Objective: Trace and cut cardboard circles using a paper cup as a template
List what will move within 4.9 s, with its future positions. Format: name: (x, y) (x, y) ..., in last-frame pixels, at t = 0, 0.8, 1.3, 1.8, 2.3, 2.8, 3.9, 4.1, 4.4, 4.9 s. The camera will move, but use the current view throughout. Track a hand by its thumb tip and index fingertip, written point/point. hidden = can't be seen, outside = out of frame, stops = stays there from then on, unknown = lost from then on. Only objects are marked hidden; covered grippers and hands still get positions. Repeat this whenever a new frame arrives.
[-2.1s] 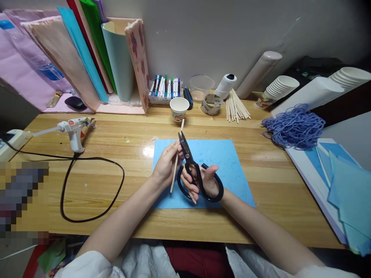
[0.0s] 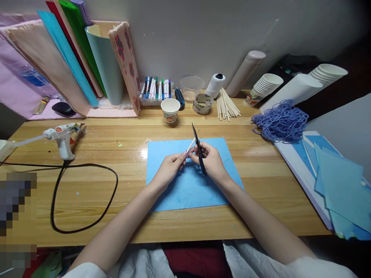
black scissors: (200, 151) (206, 148) (204, 140) (201, 132) (204, 131) stops
wooden stick with purple yarn tied on: (186, 153) (180, 164) (178, 165) (178, 165) (178, 165) (178, 163) (189, 162) (199, 155) (207, 149) (214, 157)
left hand: (188, 152)/(185, 166) (196, 153)/(197, 147) (191, 127)/(189, 132) (186, 75)/(189, 75) (179, 119)/(176, 130) (179, 160)/(177, 160) (180, 154)/(178, 160) (182, 155)/(181, 158) (167, 141)/(166, 152) (167, 122)/(163, 127)
right hand: (187, 154)/(192, 153) (193, 146)/(200, 146) (204, 141)/(204, 140) (199, 123)/(201, 123) (188, 141)/(186, 147) (182, 157)/(179, 158) (185, 159)/(188, 161) (196, 149)/(196, 154) (206, 141)/(206, 147) (207, 145)/(207, 151)

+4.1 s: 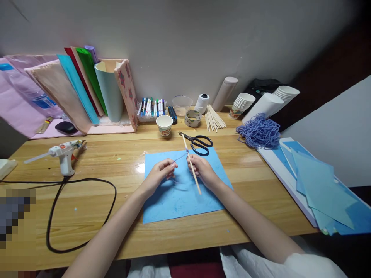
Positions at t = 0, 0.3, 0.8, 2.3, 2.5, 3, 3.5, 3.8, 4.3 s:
wooden stick with purple yarn tied on: (191, 164) (197, 158) (204, 164) (195, 169) (195, 170) (196, 167) (192, 165) (192, 168) (190, 172)
printed paper cup: (165, 126) (165, 126) (165, 126) (172, 165) (172, 165) (174, 167) (173, 164) (175, 167) (177, 169)
left hand: (176, 164)/(176, 167) (163, 152)/(162, 163) (163, 136)/(159, 140) (179, 172)/(175, 154) (178, 172)/(174, 154) (181, 172)/(177, 156) (181, 170)/(175, 154) (183, 171)/(179, 156) (184, 173)/(182, 159)
right hand: (188, 159)/(189, 163) (196, 151)/(197, 156) (197, 154)/(198, 160) (188, 169)/(185, 169) (187, 170)/(185, 170) (185, 166)/(185, 169) (181, 165)/(183, 169) (180, 168)/(179, 170) (179, 170)/(177, 172)

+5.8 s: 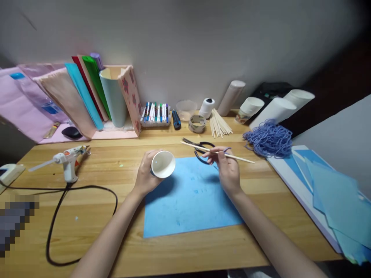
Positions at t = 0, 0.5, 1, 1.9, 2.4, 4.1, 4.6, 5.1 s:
wooden stick with purple yarn tied on: (217, 152) (205, 147) (177, 129) (179, 129) stops
printed paper cup: (163, 165) (158, 158) (164, 138) (162, 129) stops
stack of blue and pastel paper sheets: (330, 197) (330, 197) (330, 197) (330, 197) (330, 197) (329, 187) (325, 185) (339, 187)
left hand: (167, 169)/(161, 152) (163, 164)/(153, 150) (162, 148)/(160, 131) (176, 143)/(182, 135) (219, 167)/(225, 168) unknown
right hand: (222, 151)/(213, 151) (202, 150)/(196, 148) (181, 134)/(177, 135) (198, 150)/(196, 150) (234, 167)/(230, 167) (363, 205)/(348, 205) (355, 202)/(343, 202) (338, 209)/(343, 211)

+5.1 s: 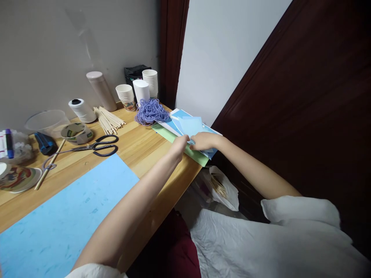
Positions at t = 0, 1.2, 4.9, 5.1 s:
brown cardboard sheet: hidden hidden (356, 19) (239, 46)
left hand: (189, 138)/(186, 138) (186, 146)/(181, 141) (202, 144)/(193, 133) (197, 143)/(190, 133)
right hand: (190, 149)/(195, 146) (193, 154)/(195, 142) outside outside/(321, 18)

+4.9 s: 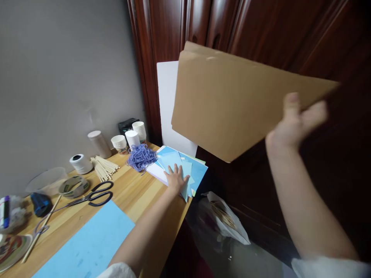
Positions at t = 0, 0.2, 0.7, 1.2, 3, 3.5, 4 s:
brown cardboard sheet: (232, 104) (190, 112) (180, 130) (180, 132) (158, 124) (129, 181) (87, 263)
spare brown cardboard sheets: (200, 48) hidden hidden hidden hidden (181, 139) (184, 133)
left hand: (189, 175)/(180, 166) (184, 175)/(177, 166) (182, 183)/(177, 171) (181, 183)/(177, 171) (129, 150)/(100, 135) unknown
right hand: (297, 99)/(291, 96) (221, 97)/(222, 101) (199, 114)/(200, 115) (200, 121)/(207, 119) (205, 133)/(211, 134) (153, 172)/(157, 167) (197, 140)/(201, 142)

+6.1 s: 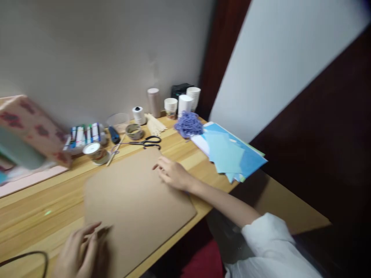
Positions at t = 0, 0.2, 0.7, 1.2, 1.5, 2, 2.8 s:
black scissors: (147, 143) (147, 143) (147, 143) (156, 143) (158, 142) (155, 144) (155, 144)
printed paper cup: (96, 154) (96, 154) (96, 154) (96, 154) (96, 154) (96, 154) (102, 183)
brown cardboard sheet: (136, 208) (133, 206) (125, 206) (93, 232) (131, 224) (141, 217) (143, 210)
left hand: (97, 235)/(98, 226) (94, 227)/(91, 217) (78, 217)/(89, 216) (35, 236)/(50, 236) (81, 213)/(93, 214) (101, 201)/(94, 195) (102, 206)/(107, 202)
right hand: (161, 170)/(154, 170) (161, 156)/(159, 155) (158, 151)/(157, 151) (164, 145)/(160, 143) (162, 141)/(159, 140) (96, 161)/(94, 147) (97, 189)/(88, 171)

